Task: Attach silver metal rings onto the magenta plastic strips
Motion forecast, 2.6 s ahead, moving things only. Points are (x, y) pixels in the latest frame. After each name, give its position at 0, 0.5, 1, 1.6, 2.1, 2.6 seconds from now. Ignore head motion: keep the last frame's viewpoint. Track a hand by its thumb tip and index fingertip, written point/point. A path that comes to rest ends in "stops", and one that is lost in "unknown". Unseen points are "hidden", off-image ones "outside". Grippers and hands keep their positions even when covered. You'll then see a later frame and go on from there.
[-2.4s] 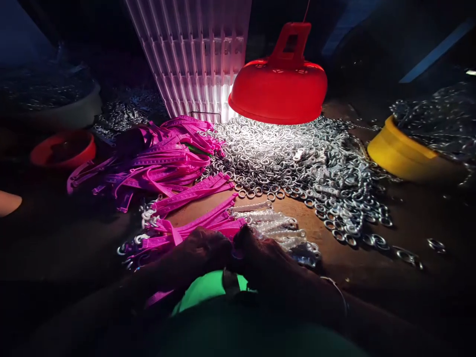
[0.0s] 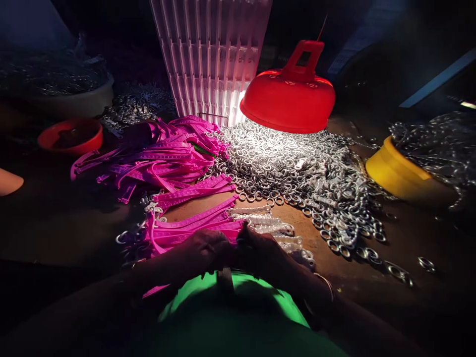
magenta plastic strip: (186, 273) (193, 272) (188, 281) (185, 277) (191, 269) (205, 248)
silver metal ring: hidden hidden hidden (239, 259) (232, 253) (248, 241)
left hand: (235, 242)/(227, 259) (242, 243)/(223, 261) (239, 262)/(223, 286) (236, 267)/(238, 283) (240, 262)/(231, 284) (185, 242)/(180, 251)
right hand: (240, 246)/(231, 246) (249, 275)/(233, 257) (250, 283)/(238, 276) (238, 288)/(235, 275) (238, 284)/(234, 281) (252, 256)/(249, 249)

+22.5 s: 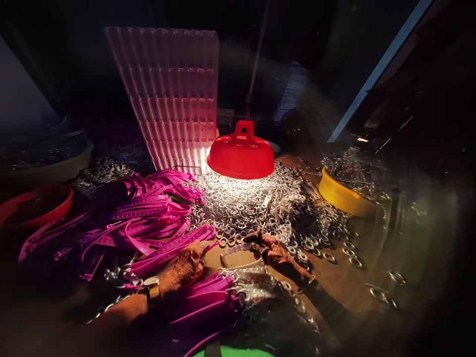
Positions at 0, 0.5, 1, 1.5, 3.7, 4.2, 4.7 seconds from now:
magenta plastic strip: (192, 266) (208, 251) (196, 234) (196, 234) (193, 265) (185, 272) (199, 339)
silver metal ring: hidden hidden hidden (221, 199) (216, 231) (212, 242) (227, 286)
left hand: (202, 254)/(211, 250) (213, 255)/(209, 255) (203, 234)/(205, 239) (206, 232)/(206, 235) (213, 239)/(207, 245) (210, 247)/(204, 252) (224, 300)/(221, 322)
right hand: (251, 246)/(246, 244) (215, 237)/(214, 237) (227, 189)/(221, 187) (222, 202)/(222, 204) (209, 230)/(219, 237) (211, 255)/(210, 246) (220, 315)/(216, 309)

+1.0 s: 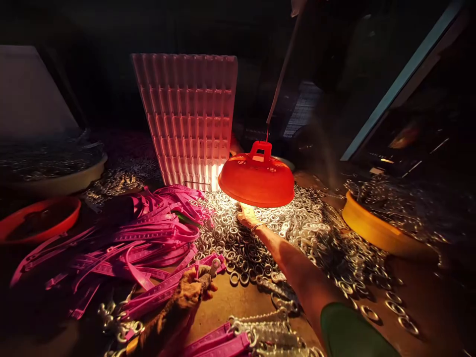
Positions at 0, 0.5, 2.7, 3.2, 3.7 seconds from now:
magenta plastic strip: (205, 268) (205, 269) (200, 316) (191, 330) outside
silver metal ring: hidden (234, 225) (229, 270) (225, 286) outside
left hand: (213, 270)/(214, 273) (217, 269)/(215, 271) (225, 282)/(217, 285) (224, 296)/(214, 300) outside
right hand: (240, 211)/(233, 208) (235, 229)/(234, 231) (221, 269)/(233, 277) (223, 305)/(222, 290) outside

